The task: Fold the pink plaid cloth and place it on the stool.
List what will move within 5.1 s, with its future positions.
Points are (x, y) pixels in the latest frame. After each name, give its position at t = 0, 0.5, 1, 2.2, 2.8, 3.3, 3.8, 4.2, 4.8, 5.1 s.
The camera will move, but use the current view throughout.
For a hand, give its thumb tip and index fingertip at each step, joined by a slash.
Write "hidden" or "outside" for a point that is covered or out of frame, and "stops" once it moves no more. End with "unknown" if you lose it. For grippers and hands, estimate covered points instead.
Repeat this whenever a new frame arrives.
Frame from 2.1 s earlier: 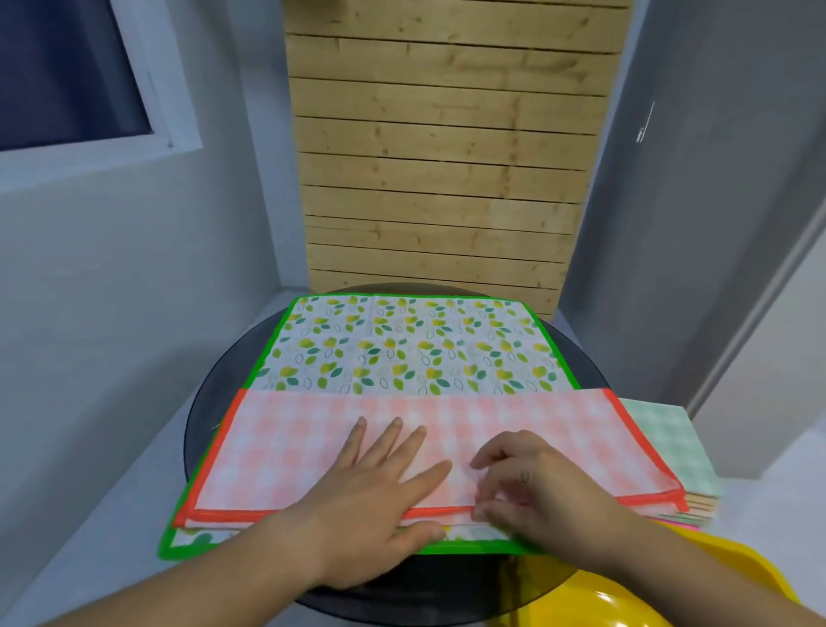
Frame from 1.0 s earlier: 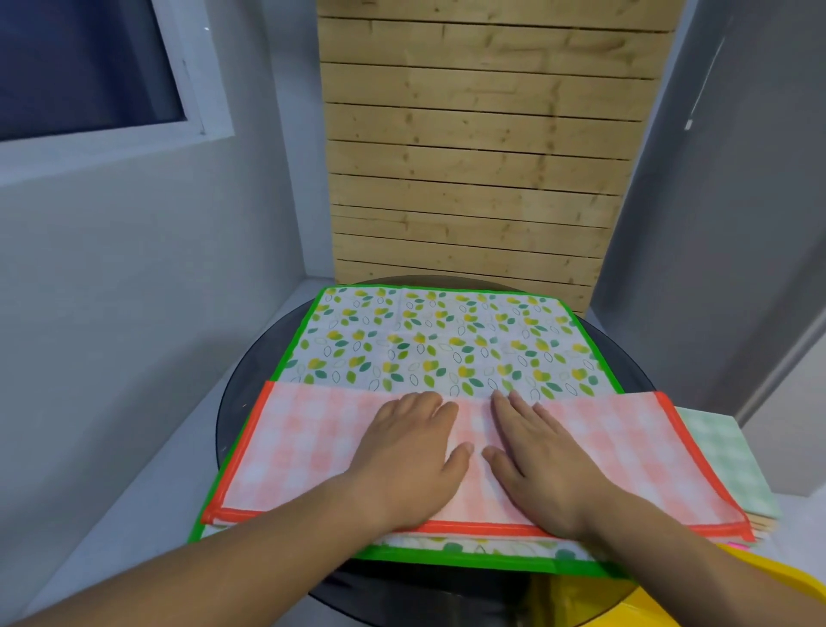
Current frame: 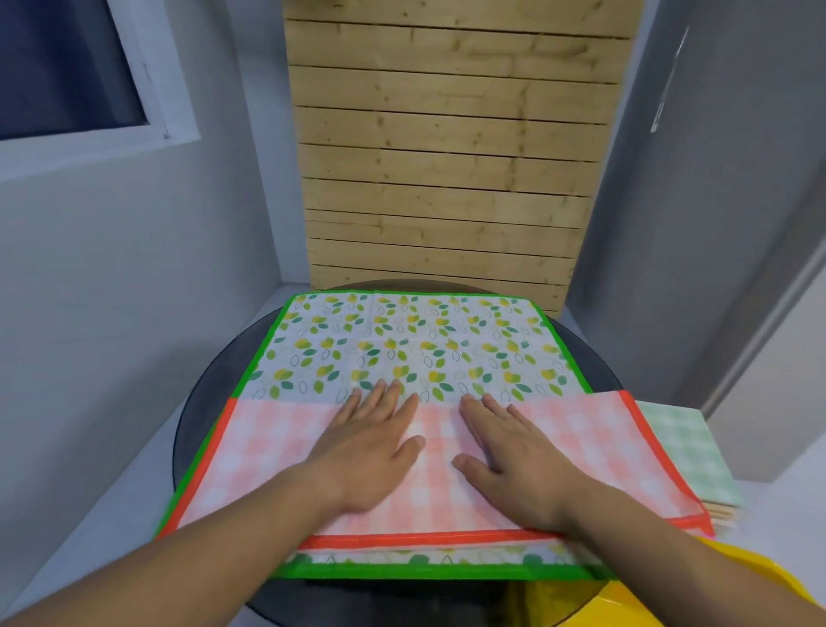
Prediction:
pink plaid cloth: (436, 465) (430, 469) (433, 462) (445, 447) (451, 457) (442, 425) (461, 385) (453, 382) (453, 407) (453, 409)
left hand: (419, 433)/(418, 386) (406, 426)/(401, 395) (389, 406)/(373, 405) outside/(457, 532) outside/(475, 552) outside/(416, 452) (404, 406)/(389, 415) (406, 408)/(407, 382) (443, 477)/(432, 412) (444, 487)/(430, 420)
right hand: (457, 448)/(463, 389) (557, 424)/(570, 382) (479, 454)/(467, 413) outside/(486, 616) outside (509, 516)/(497, 515) (519, 332)/(523, 331) (508, 412)/(518, 357) (483, 470)/(494, 435) (475, 489)/(486, 431)

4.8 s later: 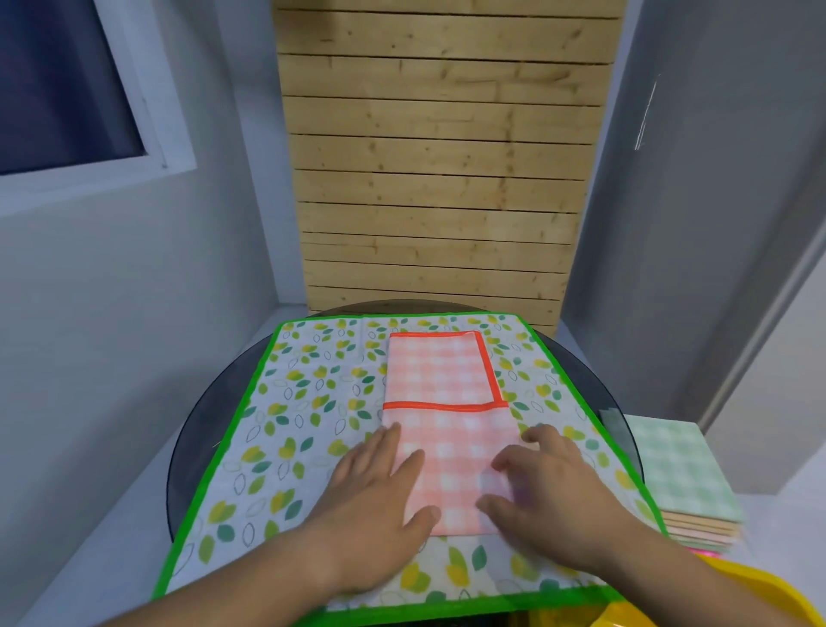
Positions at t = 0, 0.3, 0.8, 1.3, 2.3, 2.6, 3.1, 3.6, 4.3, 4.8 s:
pink plaid cloth: (445, 429) (445, 431) (445, 432) (445, 431) (455, 432) (461, 431) (455, 417) (460, 433) (464, 440) (468, 440)
left hand: (437, 501)/(424, 434) (438, 512)/(423, 443) (419, 527)/(419, 448) (421, 534)/(420, 447) (419, 513)/(415, 448) (402, 467)/(411, 436) (411, 430)/(409, 387) (449, 459)/(425, 435) (417, 466)/(407, 415) (429, 433)/(413, 408)
right hand: (476, 493)/(487, 456) (468, 513)/(479, 452) (508, 536)/(506, 490) (492, 530)/(492, 517) (522, 416)/(497, 427) (511, 370)/(509, 408) (503, 441)/(519, 389) (490, 462)/(508, 437) (521, 479)/(513, 433) (531, 429)/(526, 407)

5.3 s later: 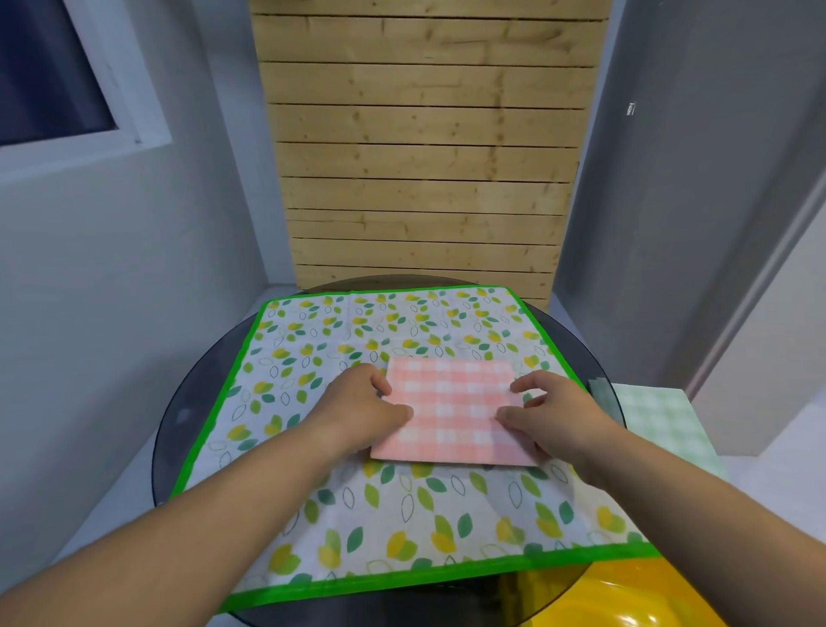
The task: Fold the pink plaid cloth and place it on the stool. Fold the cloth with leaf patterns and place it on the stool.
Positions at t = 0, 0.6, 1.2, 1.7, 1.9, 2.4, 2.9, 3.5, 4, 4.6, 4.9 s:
pink plaid cloth: (453, 410) (471, 393) (707, 383) (701, 421) (659, 412) (650, 423) (663, 420) stops
leaf-patterned cloth with green trim: (398, 473) (398, 473) (398, 473) (398, 473) (398, 473) (398, 473) (398, 473) (398, 473) (401, 413) stops
left hand: (411, 404)/(391, 389) (432, 394)/(414, 357) (690, 411)/(664, 355) (704, 440)/(639, 399) (654, 424)/(603, 392) (647, 432)/(598, 399) (715, 424)/(659, 395) (455, 483)/(449, 455) (389, 591)/(394, 511) (383, 611)/(394, 516) (381, 616)/(393, 517)
right hand: (496, 407)/(507, 392) (522, 395)/(524, 366) (794, 390)/(790, 361) (767, 430)/(754, 406) (712, 420)/(703, 401) (688, 429)/(693, 418) (783, 406)/(767, 399) (526, 448)/(514, 434) (434, 601)/(442, 560) (429, 574)/(443, 575) (435, 590)/(446, 579)

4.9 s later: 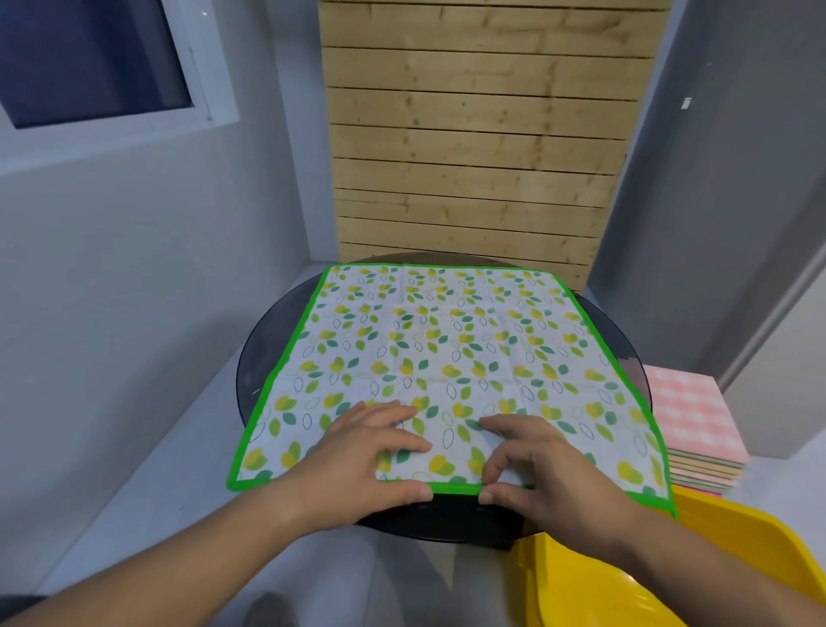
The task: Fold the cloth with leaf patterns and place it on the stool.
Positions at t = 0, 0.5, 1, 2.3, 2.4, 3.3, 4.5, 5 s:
leaf-patterned cloth with green trim: (447, 368) (446, 368) (448, 363) (454, 346) (448, 348) (450, 340) (458, 386) (456, 389)
left hand: (434, 500)/(439, 443) (437, 497)/(438, 443) (434, 480)/(437, 457) (435, 288)/(421, 294) (431, 299)/(417, 307) (443, 363)/(442, 362) (441, 434)/(440, 382) (406, 391)/(390, 367)
right hand: (473, 498)/(482, 492) (472, 484)/(482, 491) (483, 453)/(492, 464) (520, 288)/(518, 296) (511, 301)/(514, 310) (479, 378)/(483, 370) (489, 436)/(482, 383) (518, 399)/(518, 372)

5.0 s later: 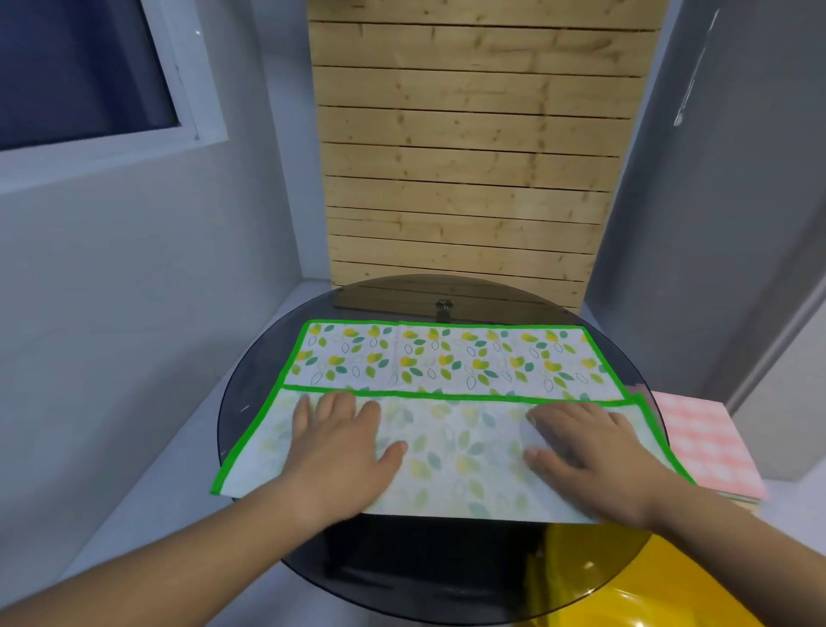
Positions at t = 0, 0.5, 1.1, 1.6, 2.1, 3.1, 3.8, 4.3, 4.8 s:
leaf-patterned cloth with green trim: (454, 416) (454, 414) (452, 408) (459, 398) (474, 428) (465, 449) (461, 451) (451, 449) (458, 451)
left hand: (403, 436)/(385, 406) (418, 415)/(416, 372) (415, 409)/(413, 367) (412, 407)/(409, 361) (452, 395)/(454, 337) (460, 505)/(470, 442) (454, 432)/(446, 386) (346, 390)/(314, 361) (449, 429)/(451, 385)
right hand: (526, 445)/(524, 410) (479, 322)/(488, 319) (480, 316)/(488, 321) (489, 289)/(493, 301) (520, 366)/(527, 371) (514, 515)/(511, 502) (470, 432)/(468, 389) stops

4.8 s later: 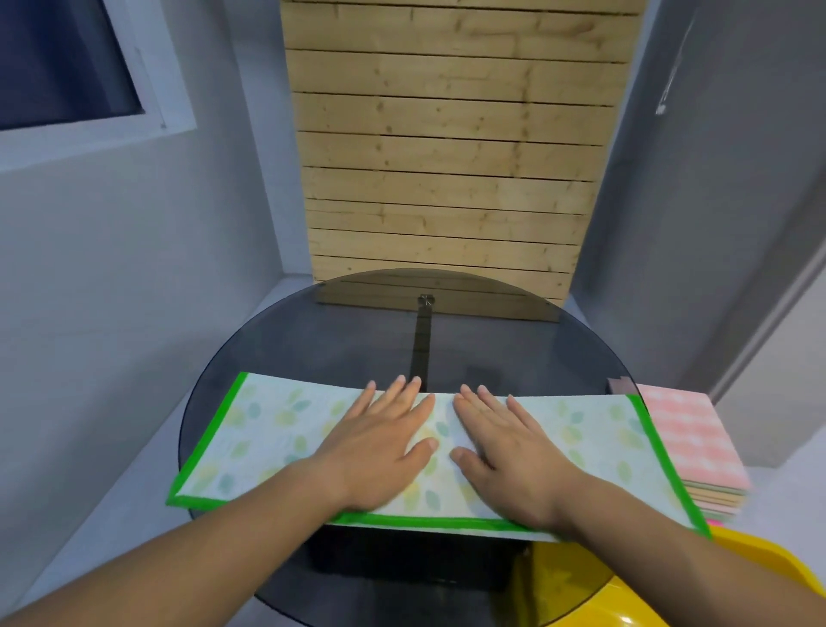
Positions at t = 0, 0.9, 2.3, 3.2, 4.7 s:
leaf-patterned cloth with green trim: (441, 456) (437, 456) (452, 437) (457, 458) (457, 383)
left hand: (432, 434)/(434, 386) (430, 437)/(433, 386) outside/(474, 500) outside/(472, 521) (423, 440)/(415, 414)
right hand: (453, 442)/(456, 387) (526, 431)/(537, 380) (488, 563)/(497, 537) outside/(522, 616) (515, 425)/(506, 417)

